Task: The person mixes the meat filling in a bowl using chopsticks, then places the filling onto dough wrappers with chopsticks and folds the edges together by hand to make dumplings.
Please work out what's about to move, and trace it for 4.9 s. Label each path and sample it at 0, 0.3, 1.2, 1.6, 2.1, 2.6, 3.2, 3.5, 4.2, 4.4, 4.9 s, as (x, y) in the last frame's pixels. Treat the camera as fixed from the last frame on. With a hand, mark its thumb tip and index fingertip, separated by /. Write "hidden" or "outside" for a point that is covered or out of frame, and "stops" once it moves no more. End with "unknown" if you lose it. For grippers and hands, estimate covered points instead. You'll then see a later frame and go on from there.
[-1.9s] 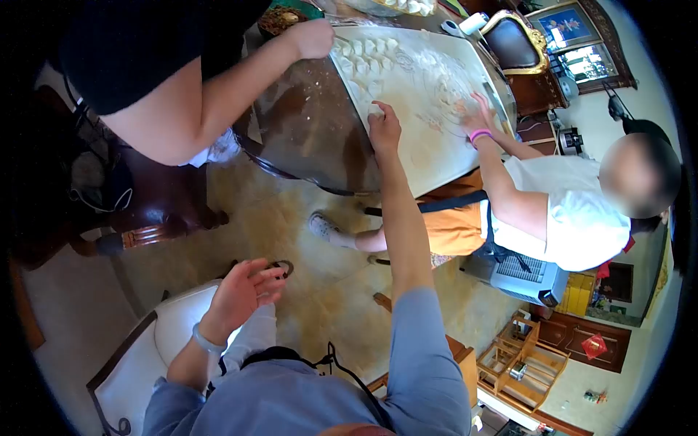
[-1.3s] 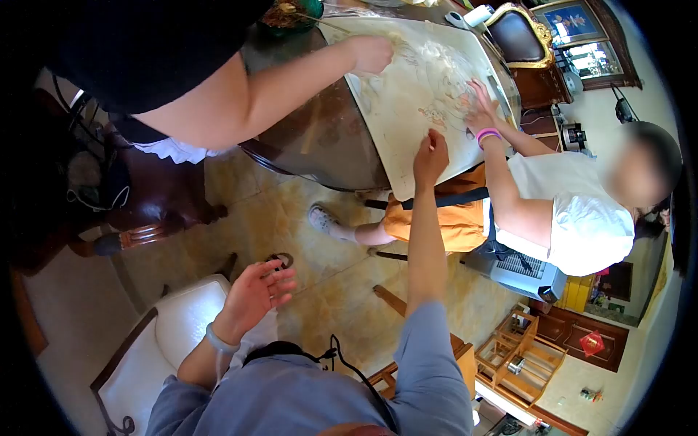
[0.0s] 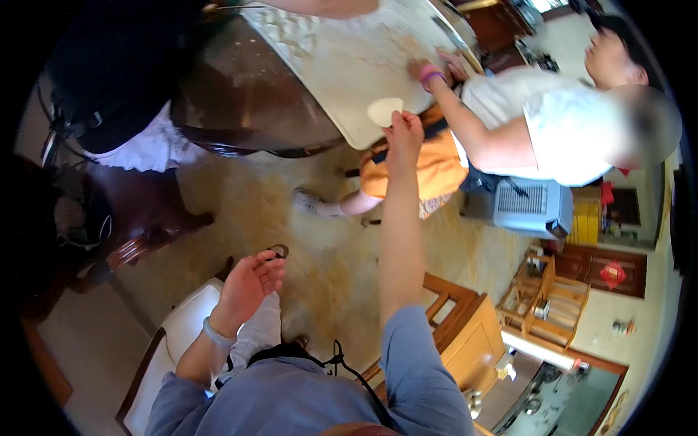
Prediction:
round white dumpling wrapper: (385, 111) (393, 302) outside outside outside outside outside outside outside outside (336, 435)
left hand: (250, 256)/(273, 255) (353, 304)/(371, 307) outside outside outside outside outside outside outside outside/(347, 435) outside/(344, 435)
right hand: (397, 111)/(398, 113) (404, 308)/(405, 302) outside outside outside outside outside outside outside stops

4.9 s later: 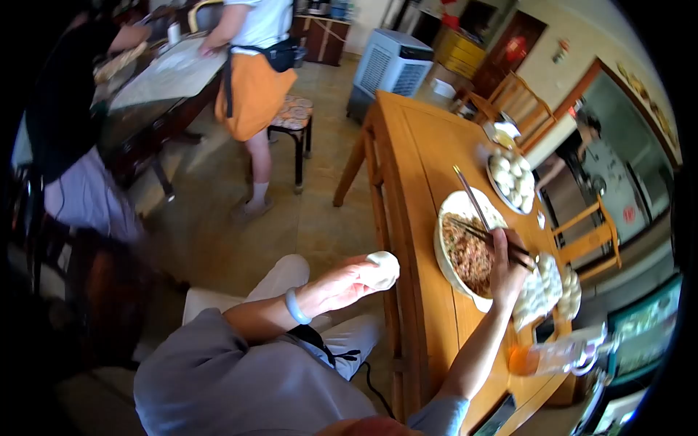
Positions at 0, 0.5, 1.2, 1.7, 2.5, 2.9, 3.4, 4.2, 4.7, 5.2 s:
round white dumpling wrapper: (381, 270) (365, 266) (362, 262) (372, 265) (387, 266) (402, 257) (400, 258) (426, 245) (460, 246) (455, 257)
pair of dark chopsticks with gold ends: (492, 241) (488, 254) (504, 277) (503, 272) (496, 267) (504, 270) (507, 273) (508, 270) (520, 270) (512, 278)
left hand: (378, 268)/(390, 261) (362, 263)/(376, 256) (361, 258)/(373, 255) (371, 262)/(383, 257) (383, 271)/(399, 264) (396, 255)/(410, 250) (391, 257)/(403, 249) (421, 242)/(433, 239) (458, 237)/(471, 243) (449, 246)/(461, 249)
right hand: (500, 233)/(495, 235) (487, 243)/(482, 244) (523, 270)/(515, 272) (520, 266)/(513, 266) (519, 264)/(511, 265) (519, 264)/(512, 263) (527, 265)/(517, 265) (533, 268)/(523, 268) (547, 273)/(538, 269) (549, 274)/(536, 269)

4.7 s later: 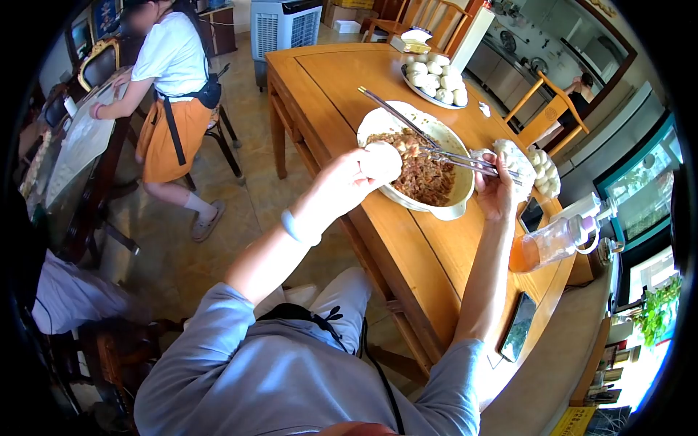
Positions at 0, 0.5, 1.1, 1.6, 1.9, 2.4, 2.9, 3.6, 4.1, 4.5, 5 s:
round white dumpling wrapper: (381, 162) (386, 176) (388, 181) (388, 181) (383, 181) (381, 181) (374, 184) (343, 191) (344, 190) (353, 179) (351, 178)
pair of dark chopsticks with gold ends: (471, 163) (463, 174) (458, 175) (451, 177) (465, 173) (452, 173) (441, 174) (443, 165) (439, 165) (440, 168) (420, 172)
left hand: (374, 154)/(392, 154) (373, 167)/(390, 165) (378, 171)/(397, 172) (376, 171)/(394, 172) (372, 172)/(391, 169) (370, 171)/(388, 168) (365, 174)/(381, 172) (326, 186)/(343, 184) (328, 185)/(343, 182) (342, 174)/(356, 168) (340, 173)/(354, 168)
right hand: (502, 156)/(490, 155) (503, 155)/(487, 155) (506, 156)/(489, 156) (497, 154)/(482, 157) (516, 157)/(501, 157) (502, 158)/(493, 155) (506, 155)/(490, 154) (474, 152)/(464, 155) (471, 152)/(460, 153) (475, 153)/(463, 155) (459, 164)/(451, 159)

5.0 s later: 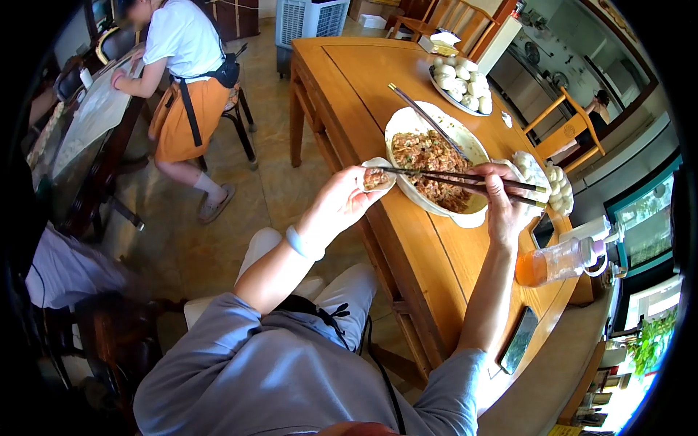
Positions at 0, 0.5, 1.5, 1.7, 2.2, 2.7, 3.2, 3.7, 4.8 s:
round white dumpling wrapper: (377, 175) (367, 176) (307, 199) (285, 195) (276, 214) (281, 215) (281, 220) (288, 228) (289, 237)
pair of dark chopsticks with gold ends: (460, 181) (484, 184) (486, 222) stops
left hand: (366, 170)/(381, 166) (357, 172)/(370, 165) (298, 191)/(314, 188) (274, 189)/(291, 184) (263, 206)/(281, 199) (269, 211)/(286, 206) (272, 215)/(293, 208) (279, 226)/(300, 221) (283, 228)/(304, 217)
right hand: (490, 176)/(481, 169) (515, 182)/(507, 176) (497, 217)/(497, 219) (466, 242)/(472, 244) (302, 236)/(284, 227) (302, 240)/(287, 222) (294, 235)/(288, 228) (296, 236)/(291, 225) (306, 236)/(304, 225)

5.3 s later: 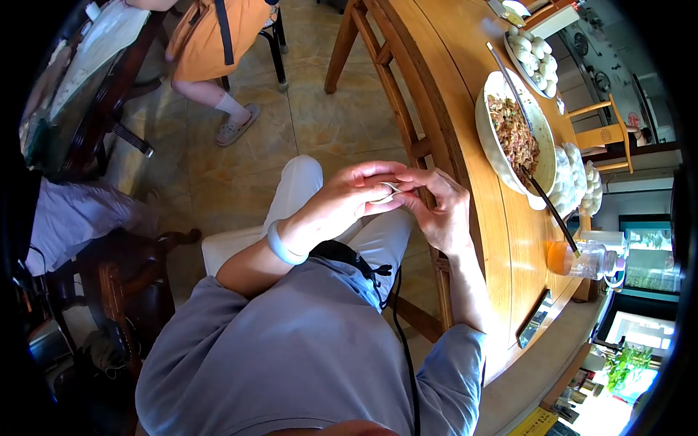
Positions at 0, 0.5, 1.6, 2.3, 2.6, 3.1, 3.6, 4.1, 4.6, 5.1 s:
round white dumpling wrapper: (385, 193) (385, 192) (388, 190) (397, 190) (396, 196) (407, 191) (439, 184) (462, 185) (471, 186) (465, 185)
left hand: (389, 185)/(405, 169) (384, 186)/(401, 166) (386, 186)/(406, 161) (383, 182)/(405, 152) (385, 188)/(410, 154) (397, 185)/(415, 145) (464, 204)/(451, 135) (485, 200)/(475, 133) (474, 178)/(468, 138) (483, 202)/(475, 119)
right hand: (403, 195)/(405, 177) (403, 192)/(402, 181) (398, 189)/(398, 172) (413, 199)/(420, 178) (417, 196)/(419, 188) (424, 191)/(417, 181) (456, 180)/(451, 168) (466, 184)/(465, 173) (489, 174)/(468, 169) (479, 178)/(470, 166)

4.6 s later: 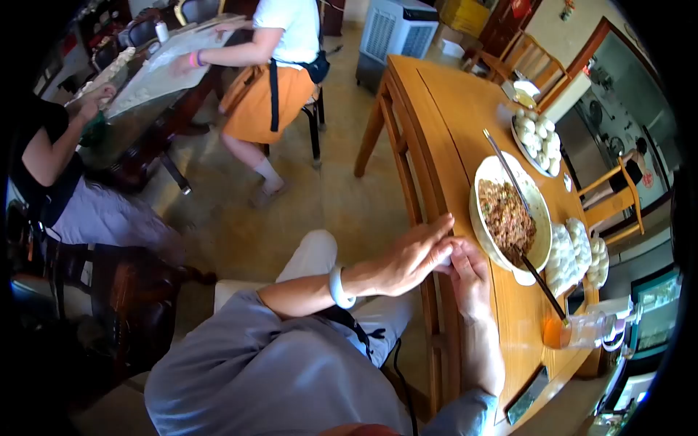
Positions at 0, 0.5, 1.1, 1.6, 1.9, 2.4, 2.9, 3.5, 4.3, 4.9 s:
round white dumpling wrapper: (444, 257) (438, 255) (446, 240) (449, 265) (452, 265) (445, 262) (441, 264) (444, 240) (446, 248) (440, 266)
left hand: (445, 249)/(447, 217) (452, 270)/(448, 200) (432, 246)/(449, 227) (443, 263)/(456, 254) (435, 249)/(456, 252) (438, 245)/(456, 258) (439, 245)/(454, 262) (423, 215)/(449, 224) (445, 251)/(444, 216) (453, 267)/(468, 233)
right hand: (459, 246)/(442, 242) (452, 251)/(445, 240) (440, 257)/(468, 218) (438, 266)/(463, 219) (442, 261)/(464, 219) (450, 263)/(457, 221) (447, 264)/(454, 224) (435, 257)/(458, 226) (443, 253)/(442, 239) (434, 275)/(440, 237)

